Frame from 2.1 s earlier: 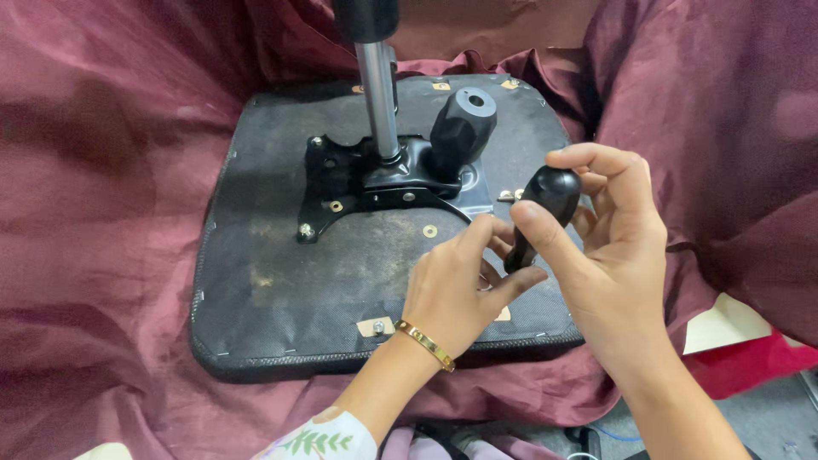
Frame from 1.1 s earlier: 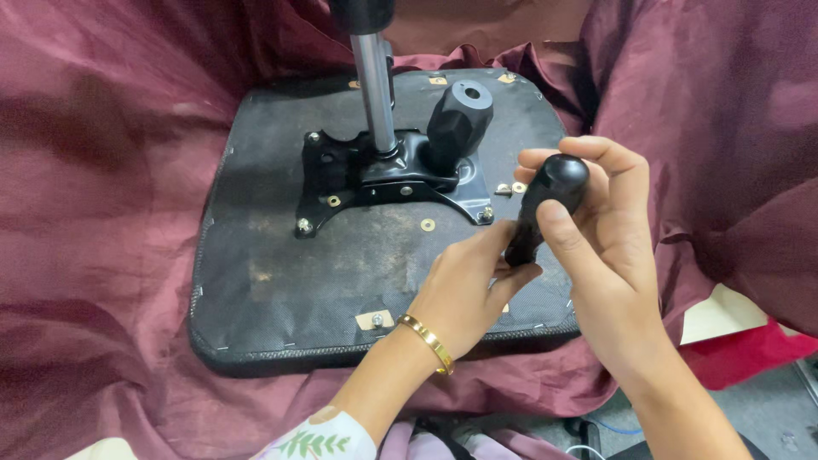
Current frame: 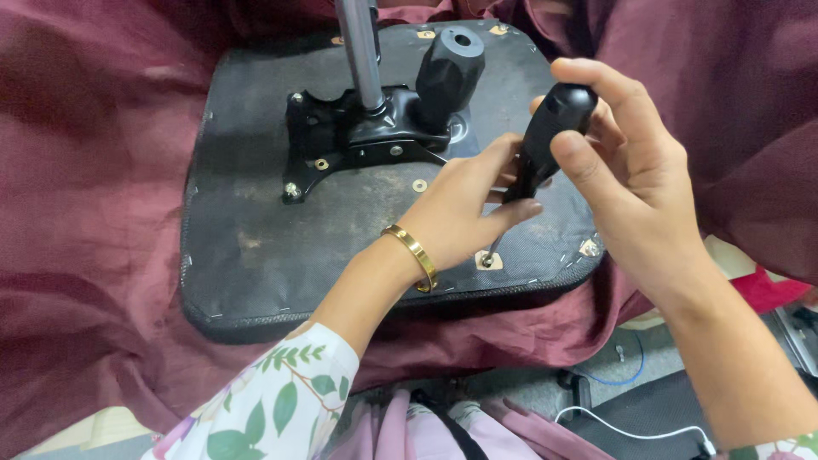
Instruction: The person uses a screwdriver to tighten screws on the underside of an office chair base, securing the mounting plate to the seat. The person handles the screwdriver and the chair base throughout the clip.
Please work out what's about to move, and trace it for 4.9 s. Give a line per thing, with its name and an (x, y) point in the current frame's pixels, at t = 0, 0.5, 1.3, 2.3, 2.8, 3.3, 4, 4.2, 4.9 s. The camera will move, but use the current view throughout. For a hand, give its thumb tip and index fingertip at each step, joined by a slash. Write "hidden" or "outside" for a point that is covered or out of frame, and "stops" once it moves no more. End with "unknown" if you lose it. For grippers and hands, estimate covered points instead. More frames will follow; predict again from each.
black-handled screwdriver: (525, 183) (515, 193) (531, 188) (526, 199) (526, 187) stops
left hand: (548, 212)/(532, 157) (546, 210)/(513, 155) (555, 219)/(527, 176) (538, 229)/(509, 190) (538, 216)/(528, 171) (537, 217)/(533, 172) (545, 214)/(534, 163) (546, 219)/(526, 160) (555, 217)/(530, 164)
right hand: (558, 147)/(570, 77) (520, 184)/(548, 101) (563, 153)/(613, 70) (542, 142)/(570, 87) (554, 136)/(574, 73) (582, 127)/(578, 65) (580, 142)/(607, 53) (563, 147)/(583, 64) (553, 146)/(592, 68)

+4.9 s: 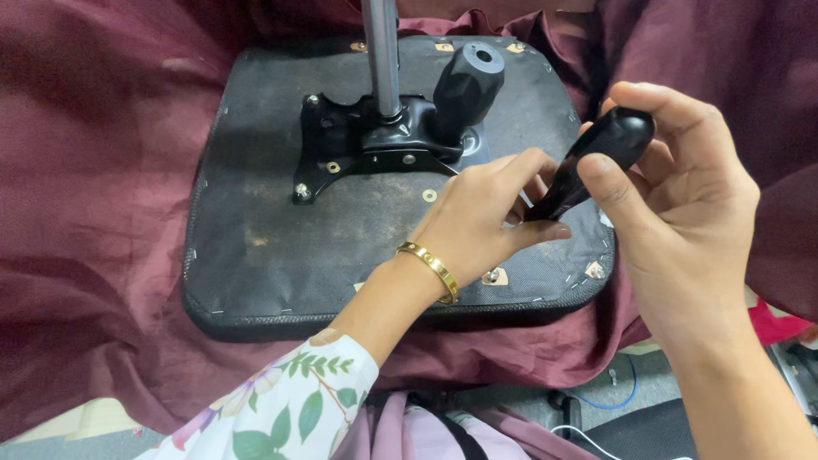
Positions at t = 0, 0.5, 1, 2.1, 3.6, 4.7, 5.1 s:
black-handled screwdriver: (547, 207) (545, 197) (603, 193) (570, 195) (475, 198) (457, 197) (457, 197)
small metal screw: (491, 275) (466, 270) hidden (489, 278) (513, 268) stops
left hand: (571, 234)/(550, 181) (548, 229)/(539, 173) (493, 273)/(482, 264) (500, 268)/(476, 264) (521, 275)/(497, 224) (521, 279)/(488, 225) (522, 284)/(495, 226)
right hand: (579, 164)/(623, 93) (594, 147)/(646, 85) (661, 143)/(726, 98) (625, 147)/(682, 99) (521, 219)/(523, 192) (513, 209)/(508, 193) (517, 210)/(514, 193)

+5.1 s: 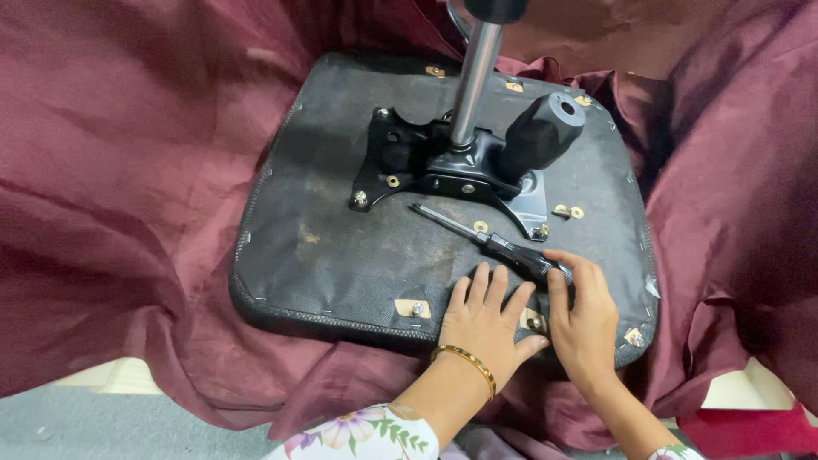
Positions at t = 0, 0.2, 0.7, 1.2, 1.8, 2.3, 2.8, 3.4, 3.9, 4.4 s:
black-handled screwdriver: (498, 248) (498, 248) (498, 248) (498, 248) (498, 248) (489, 243) (477, 249) (499, 238) stops
left hand: (544, 341)/(527, 278) (544, 342)/(527, 279) (545, 340)/(530, 278) (543, 340)/(528, 278) (538, 346)/(527, 282) (535, 338)/(518, 275) (486, 270)/(474, 234) (503, 266)/(476, 216) stops
right hand: (554, 271)/(554, 254) (556, 271)/(555, 255) (557, 270)/(558, 253) (555, 272)/(554, 254) (551, 273)/(552, 256) (520, 262)/(546, 243) (501, 264)/(515, 235) (512, 258)/(514, 232) stops

